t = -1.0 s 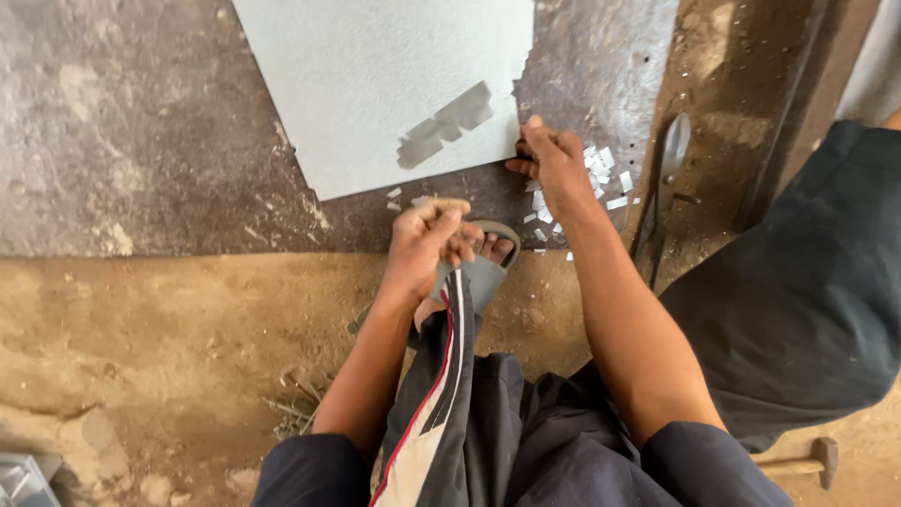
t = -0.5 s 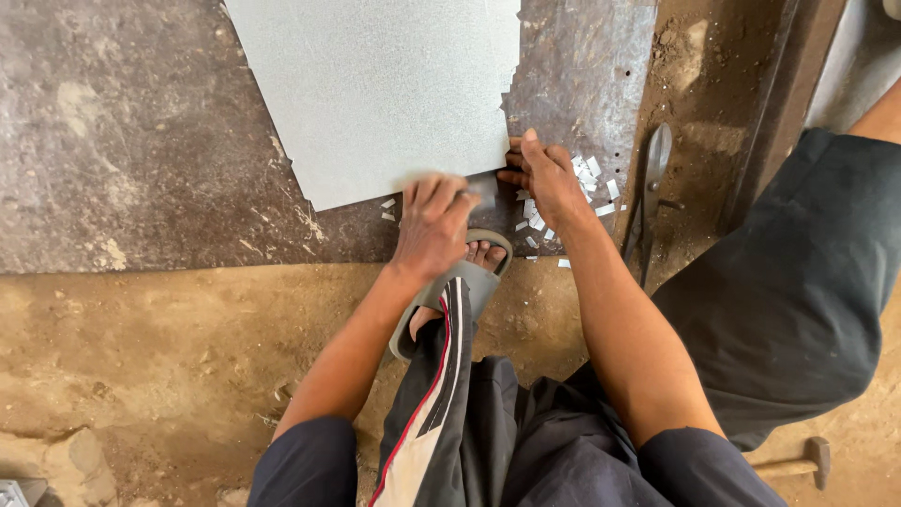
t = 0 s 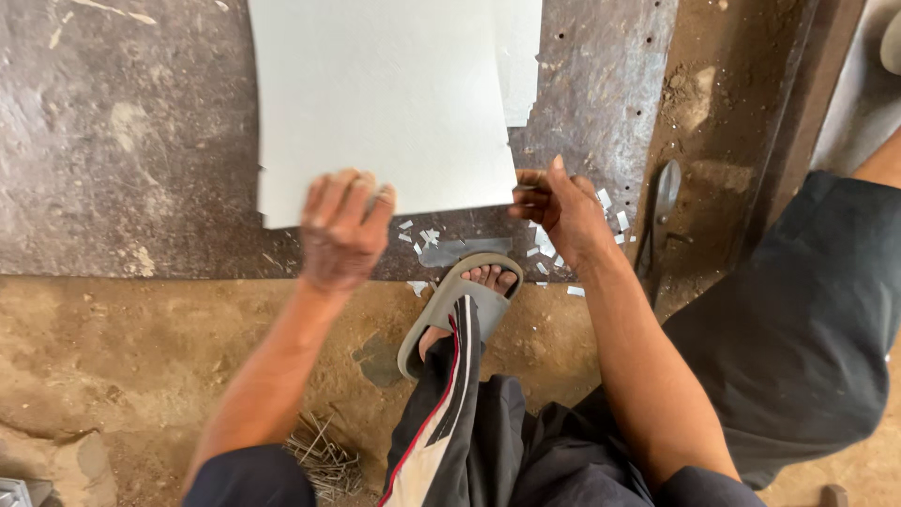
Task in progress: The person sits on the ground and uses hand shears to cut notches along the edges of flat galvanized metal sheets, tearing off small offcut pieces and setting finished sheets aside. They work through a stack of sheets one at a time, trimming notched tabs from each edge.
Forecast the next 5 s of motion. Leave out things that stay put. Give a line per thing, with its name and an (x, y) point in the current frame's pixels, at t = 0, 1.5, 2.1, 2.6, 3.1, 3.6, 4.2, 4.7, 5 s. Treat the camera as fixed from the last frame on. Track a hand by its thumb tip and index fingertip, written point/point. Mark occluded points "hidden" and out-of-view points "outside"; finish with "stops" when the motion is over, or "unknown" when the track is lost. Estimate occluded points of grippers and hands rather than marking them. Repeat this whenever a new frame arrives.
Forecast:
large galvanized metal sheet: (383, 106) (393, 111) (398, 129) (394, 131) (396, 142) (394, 133) (393, 135) (395, 140) (395, 143)
small notched metal template strip: (463, 251) (463, 251) (463, 251) (463, 251) (463, 251) (470, 251) (465, 192) (474, 189) (474, 189)
left hand: (393, 177)/(386, 187) (324, 186)/(293, 156) (333, 213)/(314, 192) (358, 217)/(310, 180) (358, 212)/(308, 173) (451, 263)/(456, 240) (456, 187)/(467, 175) (476, 202)/(484, 189) (478, 200)/(487, 188)
right hand: (558, 154)/(521, 179) (484, 170)/(512, 184) (503, 183)/(526, 148) (493, 194)/(507, 144) stops

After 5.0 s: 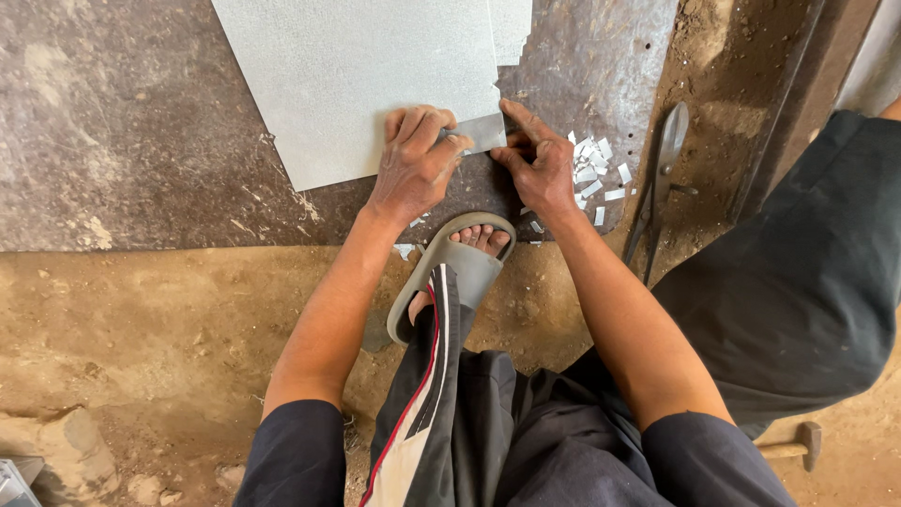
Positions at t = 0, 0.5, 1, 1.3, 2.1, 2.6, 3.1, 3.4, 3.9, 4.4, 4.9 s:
large galvanized metal sheet: (366, 85) (367, 85) (371, 86) (369, 86) (364, 96) (361, 88) (361, 72) (369, 61) (367, 71) (366, 63) (385, 74)
small notched metal template strip: (459, 138) (456, 138) (451, 140) (451, 140) (455, 141) (456, 139) (455, 138) (465, 124) (461, 124) (463, 124) (476, 116)
long dark hand shears: (659, 183) (659, 183) (659, 183) (659, 183) (648, 203) (644, 207) (672, 183) (542, 226) (537, 211) (537, 212) (523, 226)
left hand: (464, 150)/(474, 136) (456, 158)/(459, 142) (434, 151)/(430, 150) (449, 171)/(432, 144) (468, 125)/(469, 112) (469, 126)/(468, 109) (467, 126)/(471, 110) (481, 113)/(489, 95) (479, 108)/(487, 100) (472, 112)/(481, 105) (460, 108)/(461, 98)
right hand: (482, 141)/(495, 77) (486, 114)/(493, 111) (483, 116)/(496, 114) (482, 117)/(490, 113) (615, 227)/(658, 216) (615, 243)/(628, 245) (596, 255)/(583, 278) (542, 282)/(526, 281) (532, 260)/(525, 258) (527, 261)/(550, 289) (527, 278)/(516, 276)

